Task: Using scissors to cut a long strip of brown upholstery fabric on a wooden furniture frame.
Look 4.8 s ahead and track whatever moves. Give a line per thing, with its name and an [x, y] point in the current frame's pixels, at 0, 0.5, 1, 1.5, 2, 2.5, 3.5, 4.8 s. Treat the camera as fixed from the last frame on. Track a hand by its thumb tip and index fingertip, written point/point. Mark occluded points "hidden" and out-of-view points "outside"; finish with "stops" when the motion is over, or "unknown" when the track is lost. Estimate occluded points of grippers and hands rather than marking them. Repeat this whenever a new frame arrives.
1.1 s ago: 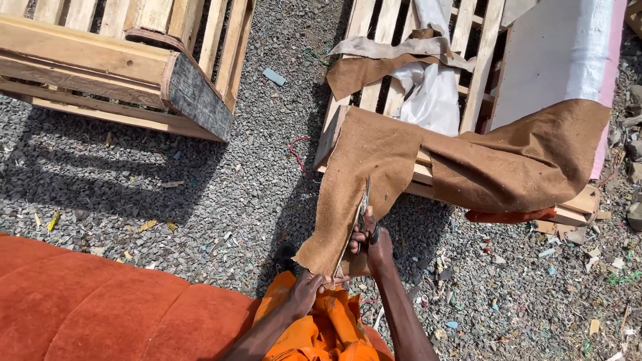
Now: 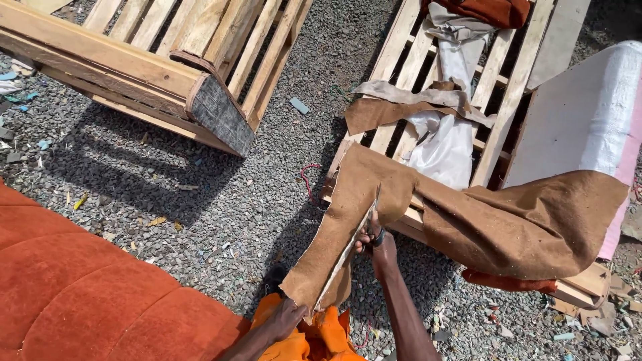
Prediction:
metal scissors with dark handles: [373, 219] [381, 207] [378, 213] [382, 180] [391, 158] [396, 137] [440, 48] [440, 198]
large brown upholstery fabric: [507, 226] [514, 222] [510, 217] [509, 204] [520, 201] [526, 178] [538, 174] [538, 174]
brown fabric strip with pale backing: [323, 251] [325, 238] [355, 216] [359, 191] [364, 173] [374, 149] [345, 77] [445, 102]
wide brown fabric strip: hidden hidden hidden hidden hidden hidden [411, 124] [405, 171]
left hand: [309, 312]/[301, 312] [305, 274]/[295, 255] [372, 186]/[343, 179] [374, 164]/[369, 174] [388, 138]/[376, 136] [388, 115]/[382, 115] [347, 4]/[348, 6] [388, 164]/[379, 160]
right hand: [374, 213]/[361, 232] [376, 207]/[373, 226] [374, 210]/[368, 231] [391, 174]/[374, 198] [404, 150]/[370, 166] [410, 133]/[379, 152] [467, 40]/[425, 52] [415, 202]/[419, 206]

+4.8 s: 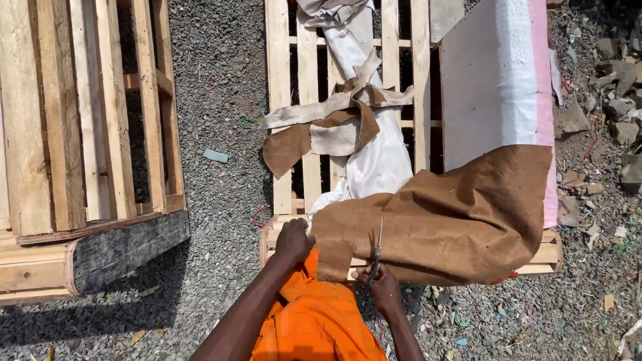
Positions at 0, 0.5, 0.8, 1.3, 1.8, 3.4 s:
metal scissors with dark handles: [377, 256] [350, 235] [391, 222] [505, 265] [496, 264] [412, 220]
large brown upholstery fabric: [456, 221] [456, 221] [456, 221] [446, 224] [462, 224] outside
wide brown fabric strip: [333, 241] [321, 237] [342, 210] [374, 67] stops
left hand: [315, 235]/[305, 232] [331, 244]/[328, 250] [330, 169]/[329, 167] [360, 174]/[355, 171] [369, 232]/[365, 235] [345, 221]/[331, 233]
right hand: [355, 273]/[361, 271] [329, 264]/[339, 258] [369, 240]/[381, 239] [477, 270]/[479, 279] [461, 258]/[482, 281] [400, 229]/[394, 236]

